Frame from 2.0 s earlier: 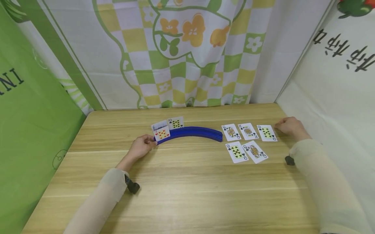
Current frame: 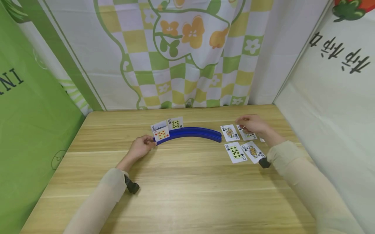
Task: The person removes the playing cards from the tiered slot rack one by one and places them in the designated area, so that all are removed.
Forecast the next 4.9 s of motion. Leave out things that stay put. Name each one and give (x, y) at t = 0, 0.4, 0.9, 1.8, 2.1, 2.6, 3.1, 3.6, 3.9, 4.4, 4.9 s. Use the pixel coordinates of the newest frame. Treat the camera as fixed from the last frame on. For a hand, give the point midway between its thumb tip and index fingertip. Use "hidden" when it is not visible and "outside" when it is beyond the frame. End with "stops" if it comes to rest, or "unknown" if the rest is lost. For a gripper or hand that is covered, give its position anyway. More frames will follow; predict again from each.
right hand: (238, 122) (230, 122) (222, 123) (210, 122) (207, 122) unknown

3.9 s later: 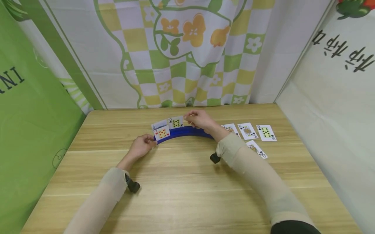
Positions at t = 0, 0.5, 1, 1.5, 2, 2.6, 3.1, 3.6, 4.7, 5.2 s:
ten of spades card: (176, 123) (177, 123) (180, 123) (187, 127) (194, 129) (203, 132) (210, 136) (218, 141) (235, 156) (242, 165)
right hand: (187, 117) (184, 117) (187, 115) (193, 118) (199, 120) (208, 122) (216, 125) (223, 130) (239, 143) (243, 152)

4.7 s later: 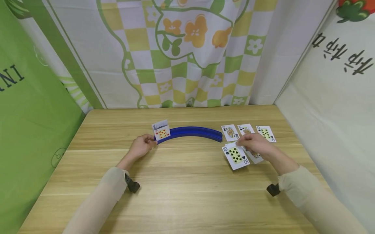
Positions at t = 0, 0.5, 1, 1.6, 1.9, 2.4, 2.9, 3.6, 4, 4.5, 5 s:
ten of spades card: (236, 156) (242, 165) (244, 172) (247, 175) (246, 177) stops
right hand: (239, 144) (243, 153) (243, 158) (249, 163) (250, 163) (247, 157) (239, 150) (227, 146) (223, 143) (214, 137) (206, 134)

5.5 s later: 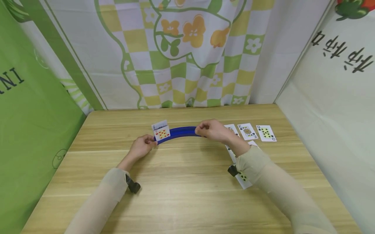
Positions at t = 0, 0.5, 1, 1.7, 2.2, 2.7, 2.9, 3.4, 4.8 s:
seven of hearts card: (162, 134) (162, 134) (162, 134) (162, 134) (162, 134) (163, 134) (162, 133) (165, 132) (182, 138)
right hand: (198, 131) (191, 130) (185, 128) (179, 127) (174, 126) (171, 127) (171, 126) (172, 124) (189, 128)

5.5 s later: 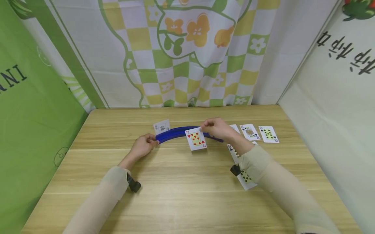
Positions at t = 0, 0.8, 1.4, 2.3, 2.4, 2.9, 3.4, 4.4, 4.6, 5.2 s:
seven of hearts card: (196, 139) (209, 141) (221, 145) (241, 152) (244, 153) (251, 159) (260, 168) (264, 176) stops
right hand: (203, 129) (217, 131) (228, 134) (249, 142) (251, 143) (257, 148) (265, 156) (270, 163) (270, 162) (262, 155)

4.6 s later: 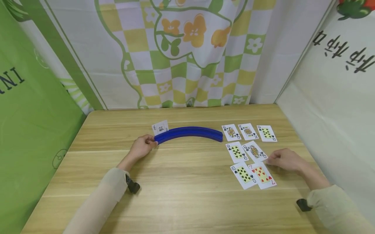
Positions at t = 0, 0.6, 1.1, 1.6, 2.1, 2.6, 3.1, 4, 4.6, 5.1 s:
right hand: (269, 161) (260, 154) (252, 149) (245, 146) (238, 143) (230, 140) (224, 136) (213, 133) (205, 132) (200, 131)

